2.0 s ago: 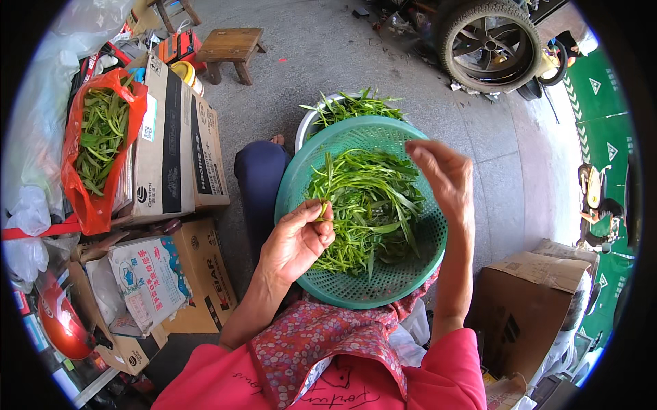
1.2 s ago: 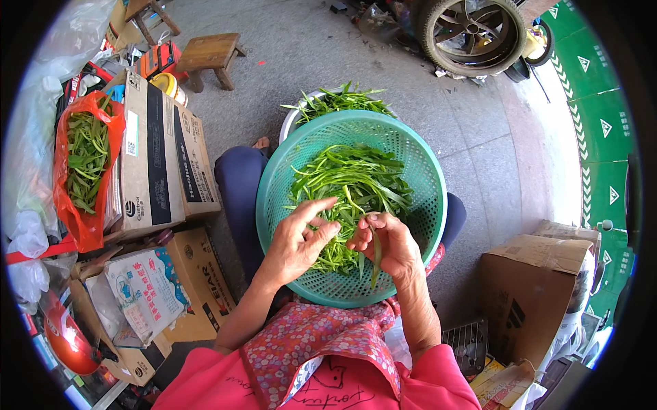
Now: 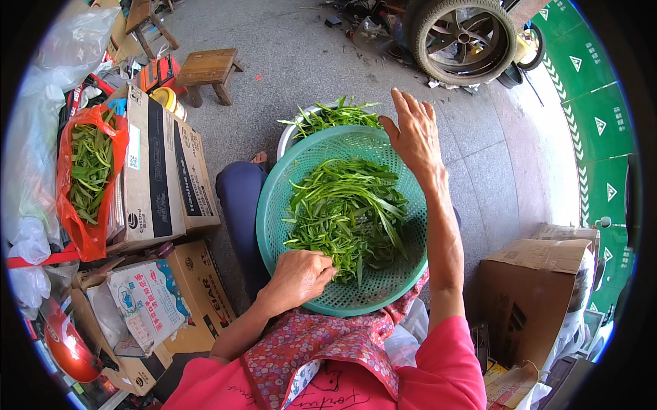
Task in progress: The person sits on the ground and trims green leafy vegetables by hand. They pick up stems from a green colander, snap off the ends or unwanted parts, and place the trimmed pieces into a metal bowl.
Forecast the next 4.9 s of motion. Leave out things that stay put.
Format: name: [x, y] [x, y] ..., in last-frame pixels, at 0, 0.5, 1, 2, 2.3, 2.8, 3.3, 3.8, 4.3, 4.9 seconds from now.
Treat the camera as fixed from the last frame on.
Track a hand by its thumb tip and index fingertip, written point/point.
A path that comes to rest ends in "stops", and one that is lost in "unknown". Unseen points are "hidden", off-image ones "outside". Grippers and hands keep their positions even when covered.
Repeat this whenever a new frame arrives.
leafy water spinach stem: hidden hidden [374, 203] [357, 218] [363, 227] [395, 258] [381, 271] [402, 251] [393, 245] [415, 240]
leafy water spinach stem: hidden hidden hidden hidden hidden hidden hidden hidden [345, 188] [364, 210]
left hand: [336, 272]/[325, 273] [328, 242]/[323, 237] [337, 219]/[332, 213] [331, 221]/[335, 211] [334, 228]/[337, 222] [336, 233]/[336, 206] [342, 232]/[325, 185] [335, 216]/[332, 203] [323, 200]/[316, 203] [339, 217]/[340, 206]
right hand: [386, 119]/[396, 95] [381, 202]/[379, 195] [401, 209]/[400, 200] [372, 232]/[372, 224] [376, 230]/[375, 227] [386, 218]/[389, 214] [356, 224]/[357, 216] [414, 205]/[403, 209] [420, 203]/[409, 204] [383, 212]/[387, 206]

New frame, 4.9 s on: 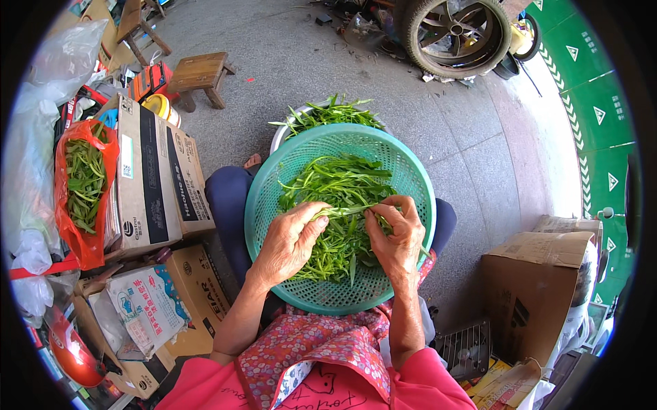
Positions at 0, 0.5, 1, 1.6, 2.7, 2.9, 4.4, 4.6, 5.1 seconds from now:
leafy water spinach stem: [406, 240] [373, 239] [367, 262] [374, 258] [414, 275] [397, 260] hidden hidden hidden
leafy water spinach stem: [351, 210] [336, 213] [340, 216] [334, 249] [282, 261] [310, 251] hidden hidden hidden
left hand: [326, 219]/[327, 208] [315, 210]/[311, 200] [325, 214]/[320, 207] [344, 235]/[334, 220] [304, 234]/[303, 233] [309, 224]/[309, 224] [308, 203]/[306, 206] [307, 194]/[305, 198] [323, 231]/[323, 225]
right hand: [371, 212]/[376, 206] [357, 229]/[360, 223] [371, 217]/[366, 217] [344, 220]/[345, 219] [419, 231]/[413, 243] [399, 217]/[395, 226] [375, 98]/[387, 87] [385, 107]/[395, 99] [393, 212]/[397, 193]

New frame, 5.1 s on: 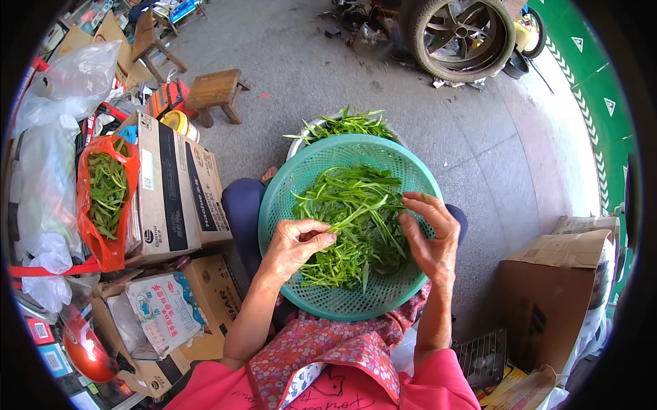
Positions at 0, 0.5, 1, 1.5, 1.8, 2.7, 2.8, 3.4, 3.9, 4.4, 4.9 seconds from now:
leafy water spinach stem: [357, 213] [347, 218] [360, 218] [363, 233] [383, 248] [405, 217] [413, 222] [402, 266] [397, 266] [416, 254] [407, 254]
leafy water spinach stem: hidden hidden hidden hidden hidden hidden hidden [358, 228] [358, 231] [340, 205] [357, 215]
left hand: [333, 239]/[333, 233] [328, 227]/[328, 223] [329, 233]/[331, 228] [335, 258]/[340, 256] [336, 266]/[340, 262] [323, 235]/[321, 226] [324, 230]/[322, 219] [319, 223]/[324, 212] [319, 239]/[323, 225] [307, 229]/[315, 222] [319, 235]/[335, 235]
right hand: [400, 219]/[403, 199] [363, 244]/[352, 223] [414, 221]/[412, 222] [353, 260]/[347, 245] [344, 266]/[342, 257] [391, 215]/[397, 211] [400, 218]/[408, 214] [386, 240]/[386, 239] [390, 236]/[389, 231] [453, 216]/[446, 218] [352, 254]/[346, 236]

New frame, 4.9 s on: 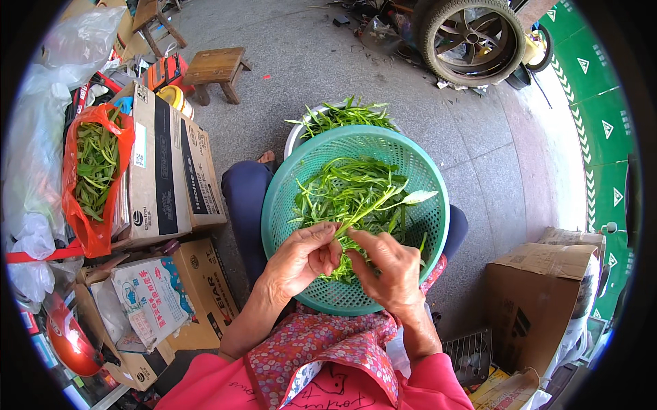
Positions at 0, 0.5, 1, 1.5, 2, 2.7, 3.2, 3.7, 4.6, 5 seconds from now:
leafy water spinach stem: [419, 251] [419, 248] [414, 248] [425, 241] [412, 239] hidden hidden hidden hidden hidden
leafy water spinach stem: [370, 208] [377, 215] [343, 198] [379, 235] [412, 221] hidden hidden hidden hidden hidden
left hand: [327, 226]/[343, 227] [333, 234]/[335, 242] [337, 231]/[342, 232] [332, 257]/[334, 253] [338, 264]/[337, 262] [304, 201]/[302, 195] [302, 217]/[301, 214] [295, 212]/[295, 209] [329, 261]/[337, 246] [335, 217]/[336, 194]
right hand: [362, 248]/[359, 230] [351, 263]/[342, 244] [347, 261]/[351, 256] [356, 265]/[350, 244] [431, 215]/[433, 202] [396, 118]/[402, 110] [306, 197]/[308, 192] [301, 190]/[305, 186] [371, 192]/[372, 186] [380, 191]/[374, 181]

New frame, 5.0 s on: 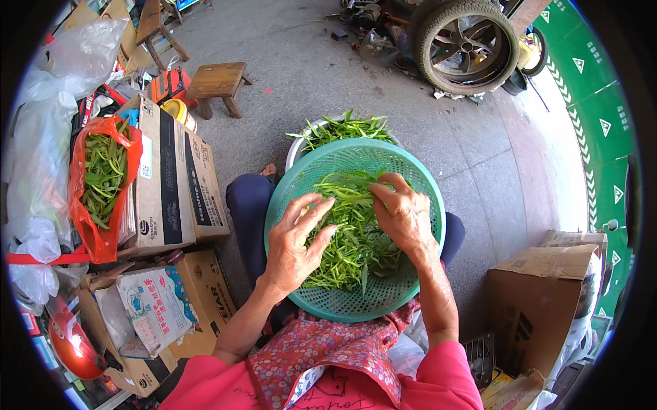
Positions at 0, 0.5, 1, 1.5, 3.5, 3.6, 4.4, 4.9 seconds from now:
bunch of water spinach stems: [357, 195] [357, 208] [383, 211] [376, 217] [378, 237] [379, 237] [377, 80] hidden
left hand: [333, 227]/[333, 205] [339, 226]/[337, 223] [331, 226]/[336, 231] [341, 235]/[340, 239] [335, 256]/[337, 253] [335, 255]/[336, 253] [337, 278]/[337, 267] [326, 201]/[324, 203]
right hand: [376, 201]/[370, 191] [374, 214]/[374, 194] [350, 250]/[343, 231] [352, 254]/[351, 238] [341, 266]/[343, 249] [341, 267]/[343, 250] [377, 94]/[380, 84] [384, 108]/[380, 101]

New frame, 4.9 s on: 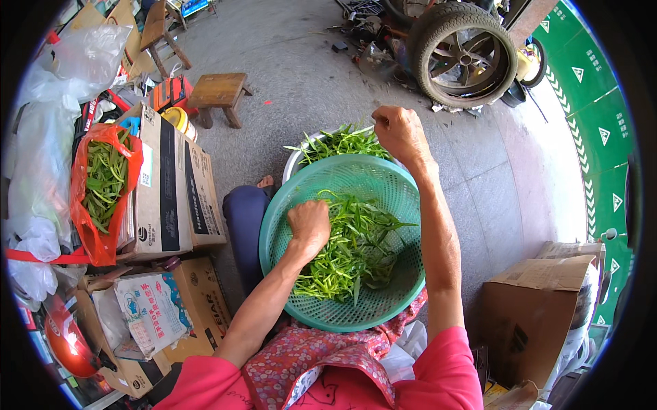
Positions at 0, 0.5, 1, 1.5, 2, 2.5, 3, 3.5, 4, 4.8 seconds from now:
leafy water spinach sprig: hidden hidden [367, 219] [352, 232] [351, 230] [356, 233] [346, 220] [349, 273] [387, 271] [365, 289]
left hand: [320, 214]/[318, 216] [326, 250]/[325, 243] [323, 278]/[324, 265] [331, 243]/[328, 229] [309, 248]/[312, 246] [325, 262]/[332, 259] [323, 254]/[320, 250] [327, 287]/[328, 282] [340, 307]/[343, 300] [323, 262]/[326, 254]
right hand: [378, 124]/[375, 117] [342, 253]/[339, 235] [369, 219]/[371, 213] [378, 240]/[377, 230] [399, 251]/[406, 240] [340, 286]/[332, 266] [331, 302]/[329, 293] [336, 296]/[337, 281] [407, 242]/[398, 246] [340, 270]/[341, 261]

